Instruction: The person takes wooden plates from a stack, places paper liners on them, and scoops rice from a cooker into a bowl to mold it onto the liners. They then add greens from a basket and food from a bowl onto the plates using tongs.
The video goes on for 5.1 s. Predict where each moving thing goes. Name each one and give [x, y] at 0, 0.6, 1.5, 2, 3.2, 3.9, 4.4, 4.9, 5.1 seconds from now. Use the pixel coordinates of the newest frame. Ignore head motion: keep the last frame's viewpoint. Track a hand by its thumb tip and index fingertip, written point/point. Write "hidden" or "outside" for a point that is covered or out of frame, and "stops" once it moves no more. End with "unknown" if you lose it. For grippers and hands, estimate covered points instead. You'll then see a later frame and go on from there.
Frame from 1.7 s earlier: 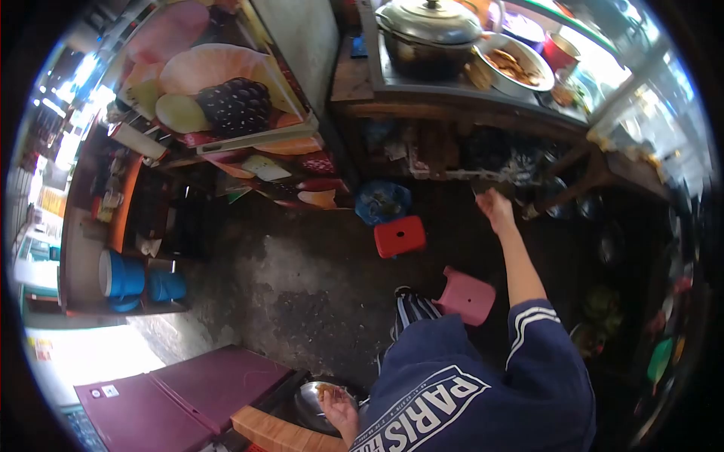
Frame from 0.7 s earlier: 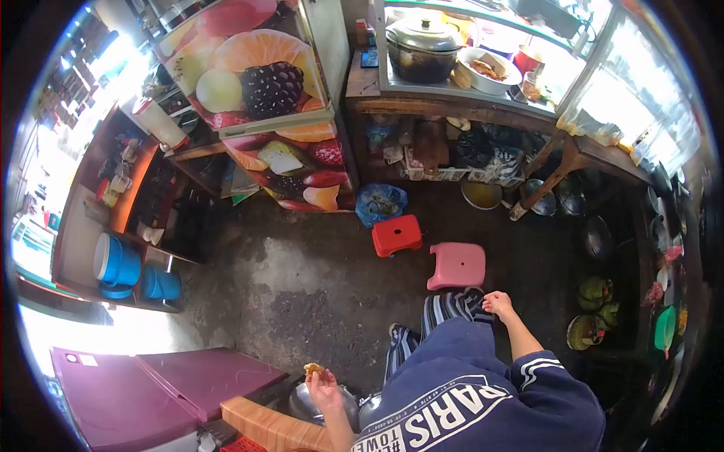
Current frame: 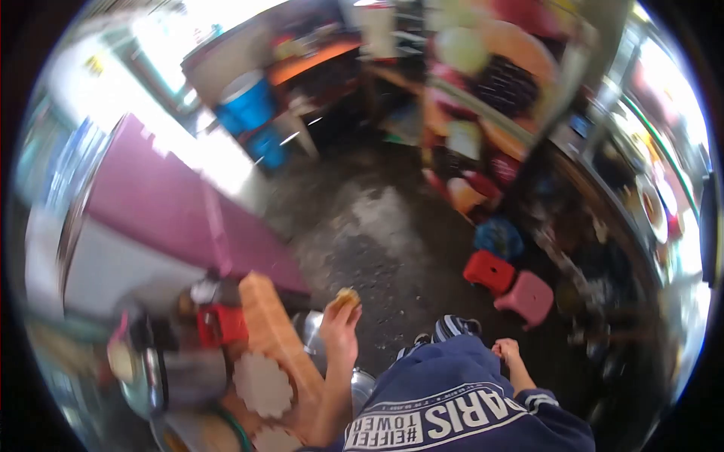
piece of fried snack: [346, 299] [191, 329] [137, 420] hidden hidden hidden hidden hidden hidden
pink rice paddle: hidden [83, 331] [88, 373] [92, 359] [97, 367] hidden hidden [78, 393] [91, 406]
small pale yellow bowl: [121, 359] [121, 359] [121, 359] [121, 359] [149, 448] outside outside outside outside
rice cooker lid: [134, 367] [134, 367] [134, 367] [134, 367] [130, 362] [77, 377] [82, 384] stops
left hand: [347, 305]/[344, 297] [196, 334]/[173, 325] [150, 441]/[144, 436] [116, 404]/[110, 403] outside outside outside outside outside
right hand: [498, 341]/[495, 343] [377, 257]/[377, 262] [110, 340]/[106, 337] [117, 335]/[116, 333] [143, 338]/[128, 346] unknown

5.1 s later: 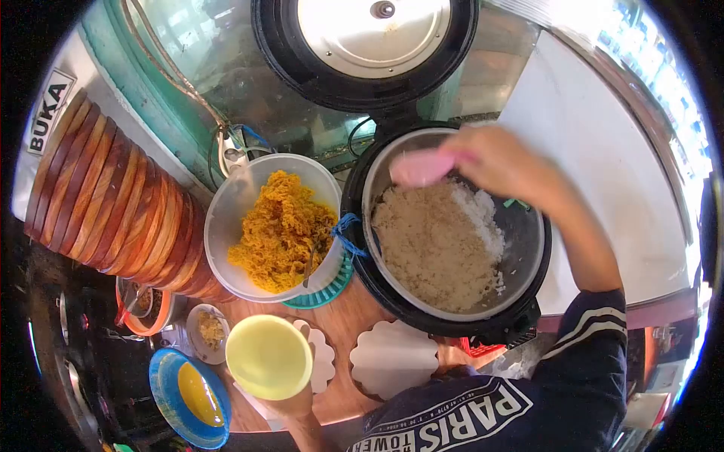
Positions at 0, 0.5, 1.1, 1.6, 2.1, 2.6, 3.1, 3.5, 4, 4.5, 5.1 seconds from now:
pink rice paddle: [432, 165] [416, 218] [443, 232] [524, 210] [475, 208] [451, 240] [480, 252] [536, 188] [553, 191] [512, 207] [496, 212]
small pale yellow bowl: [269, 357] [294, 350] [341, 273] [481, 228] [440, 216] [408, 214] [410, 222] [471, 224] [481, 211] [486, 219] [476, 221]
left hand: [233, 372]/[257, 329] [264, 366]/[277, 326] [276, 302]/[311, 254] [463, 205]/[478, 191] [407, 200]/[431, 182] [362, 201]/[398, 181] [369, 216]/[403, 188] [450, 204]/[464, 191] [453, 196]/[482, 179] [460, 200]/[484, 188] [465, 210]/[465, 191]
right hand: [464, 160]/[454, 157] [430, 216]/[420, 212] [456, 231]/[448, 229] [554, 227]/[548, 202] [490, 202]/[488, 197] [459, 234]/[464, 233] [497, 242]/[490, 240] [564, 222]/[558, 193] [577, 225]/[576, 198] [535, 224]/[526, 214] [513, 231]/[509, 225]

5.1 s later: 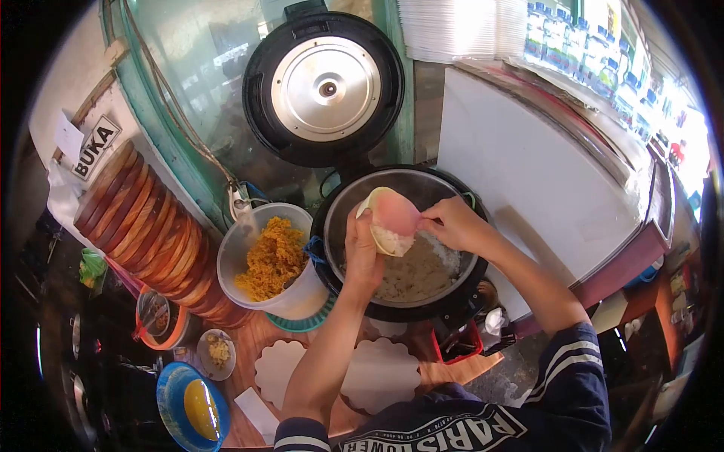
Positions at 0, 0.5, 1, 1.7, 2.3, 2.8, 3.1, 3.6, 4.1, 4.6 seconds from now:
pink rice paddle: [404, 215] [397, 224] [396, 210] [418, 182] [411, 229] [444, 185] [440, 230] [421, 258] [429, 283] [432, 292]
small pale yellow bowl: [387, 223] [380, 219] [380, 218] [373, 212] [365, 198] [334, 237] [300, 350] [280, 393] [278, 385] [276, 384]
left hand: [364, 211]/[375, 203] [356, 208]/[366, 200] [355, 210]/[365, 198] [339, 202]/[366, 192] [344, 194]/[354, 184] [285, 244]/[322, 215] [272, 362]/[289, 338] [264, 405]/[272, 385] [265, 395]/[270, 379] [264, 394]/[269, 378]
right hand: [420, 226]/[420, 224] [419, 235]/[414, 229] [419, 225]/[419, 226] [443, 198]/[443, 189] [434, 238]/[433, 226] [465, 204]/[465, 194] [455, 253]/[453, 245] [436, 282]/[434, 271] [442, 308]/[439, 297] [444, 315]/[442, 319]

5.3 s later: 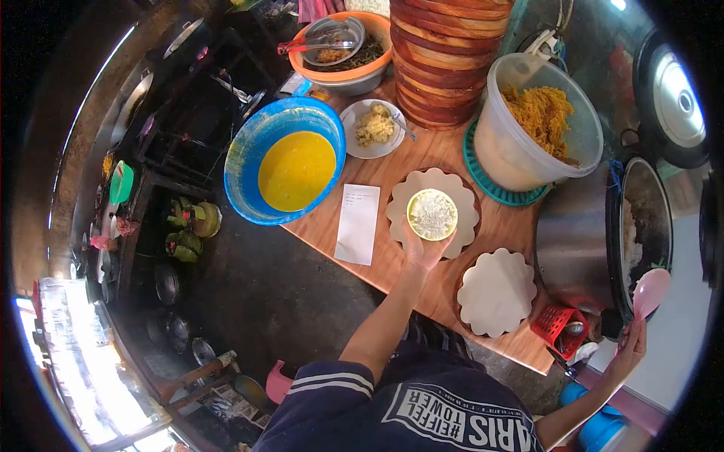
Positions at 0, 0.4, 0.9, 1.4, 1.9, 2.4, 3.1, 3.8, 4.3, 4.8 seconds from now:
pink rice paddle: [648, 299] [647, 308] [650, 310] [649, 311] [674, 250] [644, 243] [630, 278] [691, 240] [650, 257] hidden
small pale yellow bowl: [432, 215] [430, 214] [426, 209] [441, 212] [415, 146] [516, 174] [633, 177] [680, 232] [682, 220] [681, 210]
left hand: [405, 214]/[430, 205] [404, 213]/[428, 204] [398, 207]/[424, 196] [453, 229]/[437, 196] [426, 164]/[377, 137] [535, 196]/[480, 149] [639, 165]/[612, 138] [684, 203]/[682, 220] [687, 192]/[682, 206] [686, 182]/[679, 194]
right hand: [638, 322]/[633, 315] [639, 329]/[630, 333] [642, 332]/[632, 334] [641, 330]/[634, 329] [681, 279]/[683, 269] [646, 246]/[648, 244] [629, 282]/[624, 274] [691, 265]/[697, 245] [655, 265]/[657, 259] [630, 284]/[634, 282]

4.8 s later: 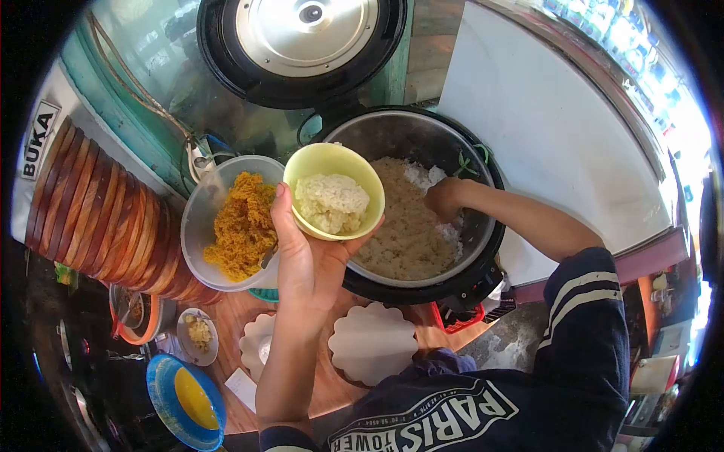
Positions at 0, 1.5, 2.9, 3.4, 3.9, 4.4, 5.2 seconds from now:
pink rice paddle: hidden [417, 155] [398, 174] [450, 118] [448, 168] [484, 184] [439, 174]
small pale yellow bowl: [334, 192] [386, 170] [374, 173] [356, 185] [316, 340] [375, 332] [426, 169]
left hand: [279, 185]/[326, 169] [356, 166]/[399, 151] [353, 170]/[384, 155] [301, 212]/[363, 177] [300, 372]/[318, 349] [391, 353]/[364, 340] [488, 279]/[441, 255]
right hand: [451, 222]/[454, 212] [476, 178]/[470, 180] [451, 200]/[448, 198] [502, 167]/[497, 153] [485, 226]/[478, 208] [515, 255]/[511, 237] [526, 234]/[522, 214]

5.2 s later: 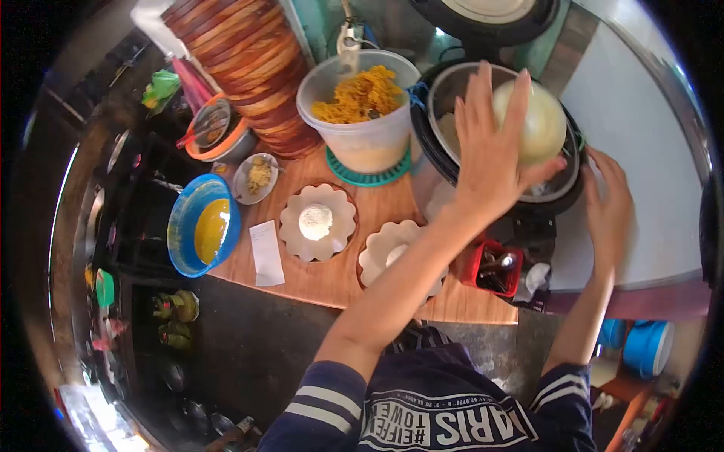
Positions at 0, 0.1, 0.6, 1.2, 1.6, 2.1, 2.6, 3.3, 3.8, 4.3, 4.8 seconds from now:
small pale yellow bowl: [532, 121] [511, 168] [511, 168] [511, 168] hidden hidden hidden hidden hidden hidden hidden
red-handled metal tongs: [201, 130] [201, 130] [201, 130] [201, 130] [203, 132] [199, 141] [217, 124] [215, 101] [222, 113] [214, 134] [208, 135]
left hand: [554, 159]/[524, 79] [529, 177]/[497, 110] [328, 300]/[323, 299] [184, 184]/[184, 180] [184, 139]/[178, 139] [189, 143]/[189, 144] [205, 146]/[202, 141] [190, 129]/[191, 127] [188, 135]/[193, 132] [187, 131]/[195, 134] [185, 129]/[194, 130]
right hand: [592, 169]/[593, 150] [611, 196]/[610, 178] [437, 297]/[446, 300] [406, 261]/[414, 266] [278, 223]/[287, 224] [201, 139]/[208, 142] [212, 131]/[219, 136] [207, 113]/[217, 106] [211, 119]/[219, 115] [210, 133]/[213, 123] [204, 135]/[208, 125]

